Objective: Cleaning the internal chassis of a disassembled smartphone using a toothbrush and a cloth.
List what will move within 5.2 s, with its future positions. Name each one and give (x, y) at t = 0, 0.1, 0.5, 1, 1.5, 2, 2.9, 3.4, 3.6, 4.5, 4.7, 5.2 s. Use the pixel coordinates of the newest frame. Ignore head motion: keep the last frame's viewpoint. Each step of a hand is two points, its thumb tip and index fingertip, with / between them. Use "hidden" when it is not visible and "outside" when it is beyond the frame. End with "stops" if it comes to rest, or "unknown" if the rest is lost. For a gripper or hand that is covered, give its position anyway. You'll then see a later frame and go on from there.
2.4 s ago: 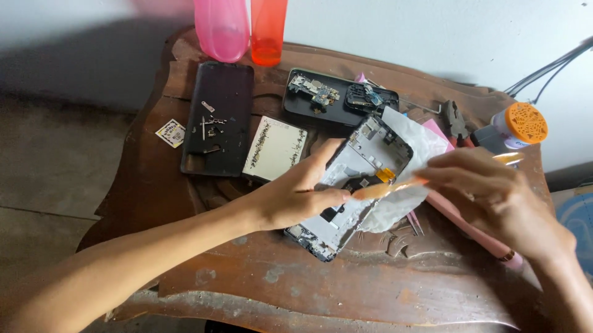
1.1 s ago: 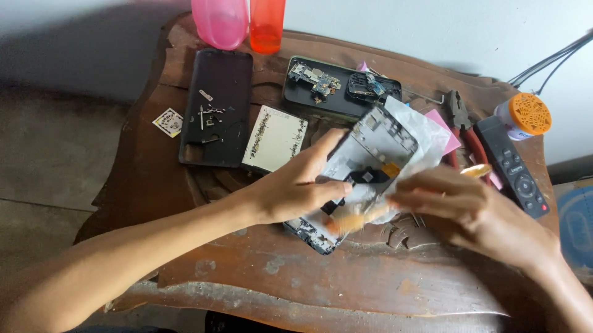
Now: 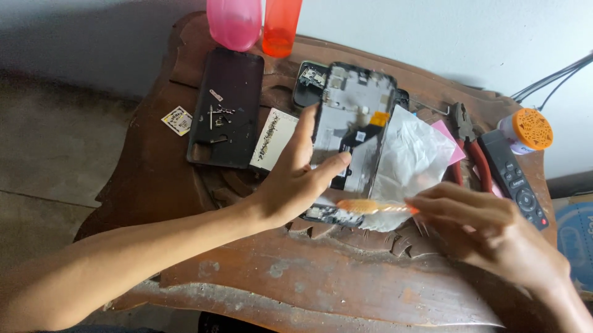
smartphone chassis with flex cable: (348, 143) (344, 138) (342, 137) (349, 143) (355, 151) (360, 158) (364, 168) (364, 173) (365, 178) (365, 155) (362, 153) (364, 163)
orange toothbrush: (413, 209) (414, 200) (415, 199) (394, 212) (386, 214) (392, 209) (428, 178) (411, 181) (411, 178) (387, 217) (389, 216) (420, 179)
left hand: (349, 157)/(328, 102) (346, 153)/(333, 102) (344, 149)/(325, 97) (349, 156)/(327, 99) (353, 164)/(320, 106) (358, 170)/(351, 126) (353, 152)/(362, 150) (357, 207)/(361, 156) (357, 208)/(362, 158) (354, 157)/(339, 118) (351, 145)/(358, 125) (368, 186)/(363, 142)
right hand: (421, 229)/(404, 208) (420, 224)/(411, 198) (420, 221)/(409, 201) (398, 228)/(391, 209) (393, 227)/(382, 206) (397, 224)/(386, 206) (435, 197)/(425, 201) (426, 186)/(420, 186) (418, 185)/(414, 186) (404, 217)/(395, 216) (402, 221)/(397, 216) (424, 190)/(423, 187)

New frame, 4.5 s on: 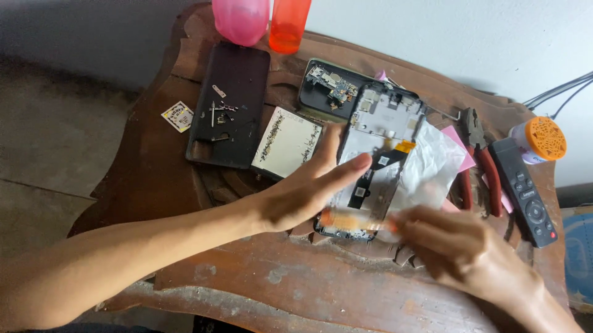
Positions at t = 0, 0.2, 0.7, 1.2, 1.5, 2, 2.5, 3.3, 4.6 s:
smartphone chassis with flex cable: (372, 162) (370, 160) (371, 169) (374, 160) (375, 162) (375, 181) (374, 166) (368, 157) (367, 162)
orange toothbrush: (392, 226) (394, 224) (429, 187) (457, 179) (443, 189) (422, 196) (444, 186) (495, 164) (477, 148)
left hand: (363, 166)/(346, 121) (360, 152)/(366, 129) (376, 195)/(370, 147) (367, 186)/(372, 129) (367, 188)/(364, 123) (370, 203)/(375, 151) (370, 194)/(374, 138) (367, 180)/(368, 131) (365, 182)/(367, 137)
right hand: (410, 226)/(400, 225) (408, 230)/(402, 224) (431, 199)/(431, 196) (464, 189)/(462, 181) (452, 198)/(451, 186) (435, 199)/(430, 201) (444, 196)/(447, 202) (493, 174)/(491, 171) (475, 152)/(479, 147)

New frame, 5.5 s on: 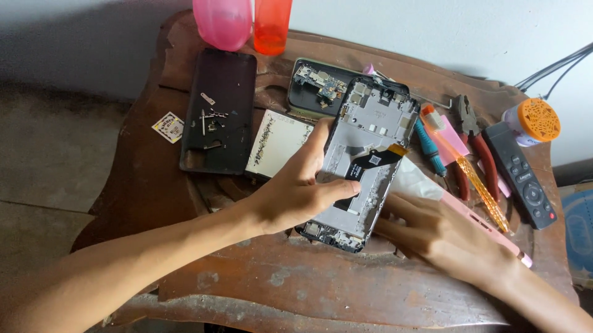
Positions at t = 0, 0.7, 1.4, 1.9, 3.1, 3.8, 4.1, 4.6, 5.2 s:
smartphone chassis with flex cable: (360, 164) (365, 188) (368, 177) (369, 162) (374, 185) (376, 189) (377, 189) (381, 190) (382, 200)
white cloth: (412, 182) (456, 140) (430, 180) (402, 197) (413, 190) (420, 191) (426, 187) (447, 188) (443, 187)
left hand: (359, 184)/(364, 134) (366, 213)/(368, 163) (358, 201)/(362, 157) (359, 191)/(358, 145) (369, 211)/(369, 168) (371, 220)/(394, 156) (374, 223)/(402, 176) (372, 227)/(384, 215) (372, 236)/(385, 196)
right hand: (381, 231)/(370, 226) (413, 189)/(408, 179) (372, 244)/(373, 225) (371, 250)/(366, 233) (382, 225)/(384, 216) (389, 230)/(387, 213) (414, 243)/(410, 224) (397, 223)/(399, 218) (406, 221)/(406, 216)

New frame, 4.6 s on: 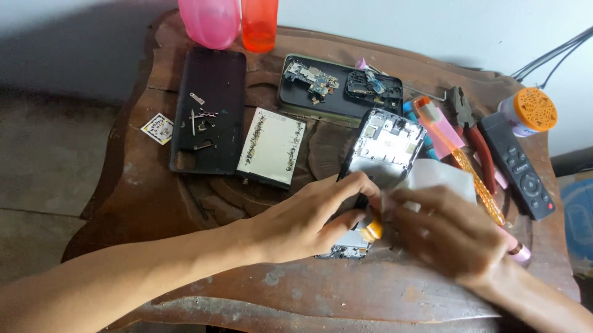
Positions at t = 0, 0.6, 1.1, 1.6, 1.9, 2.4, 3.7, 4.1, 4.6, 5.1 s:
smartphone chassis with flex cable: (372, 184) (373, 195) (372, 207) (370, 202) (375, 204) (369, 207) (377, 158) (373, 164) (376, 175) (376, 174)
white cloth: (437, 180) (434, 179) (427, 190) (434, 191) (435, 192) (428, 200) (424, 175) (432, 173) (432, 148) (418, 156)
left hand: (365, 222)/(375, 209) (365, 231)/(377, 191) (362, 236)/(367, 147) (362, 227)/(364, 136) (365, 228)/(368, 138) (364, 224)/(367, 139) (380, 172)/(371, 98) (374, 180)/(374, 101) (377, 187)/(375, 109) (374, 190)/(375, 114)
right hand: (391, 217)/(392, 212) (399, 215)/(399, 210) (387, 230)/(402, 232) (402, 200)/(425, 216) (392, 216)/(428, 233) (384, 198)/(413, 217) (381, 133)/(408, 146) (387, 160)/(410, 158) (378, 161)/(411, 169) (384, 169)/(405, 170)

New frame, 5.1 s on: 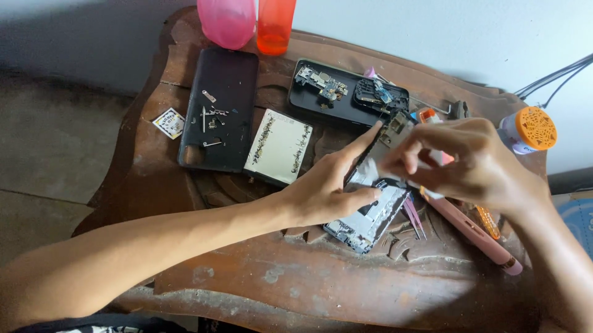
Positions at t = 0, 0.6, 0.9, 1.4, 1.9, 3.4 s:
smartphone chassis with flex cable: (380, 181) (381, 179) (385, 170) (379, 148) stops
white cloth: (422, 166) (420, 161) (465, 134) (411, 172) (412, 200) (429, 218)
left hand: (378, 196)/(382, 123) (371, 214)/(377, 118) (372, 205)/(370, 111) (365, 189)/(367, 114) (372, 196)/(379, 118) (360, 146)/(361, 100)
right hand: (388, 177)/(408, 179) (379, 179)/(390, 183) (468, 148)/(457, 135) (374, 163)/(396, 178) (371, 175)/(383, 176) (388, 212)/(407, 214)

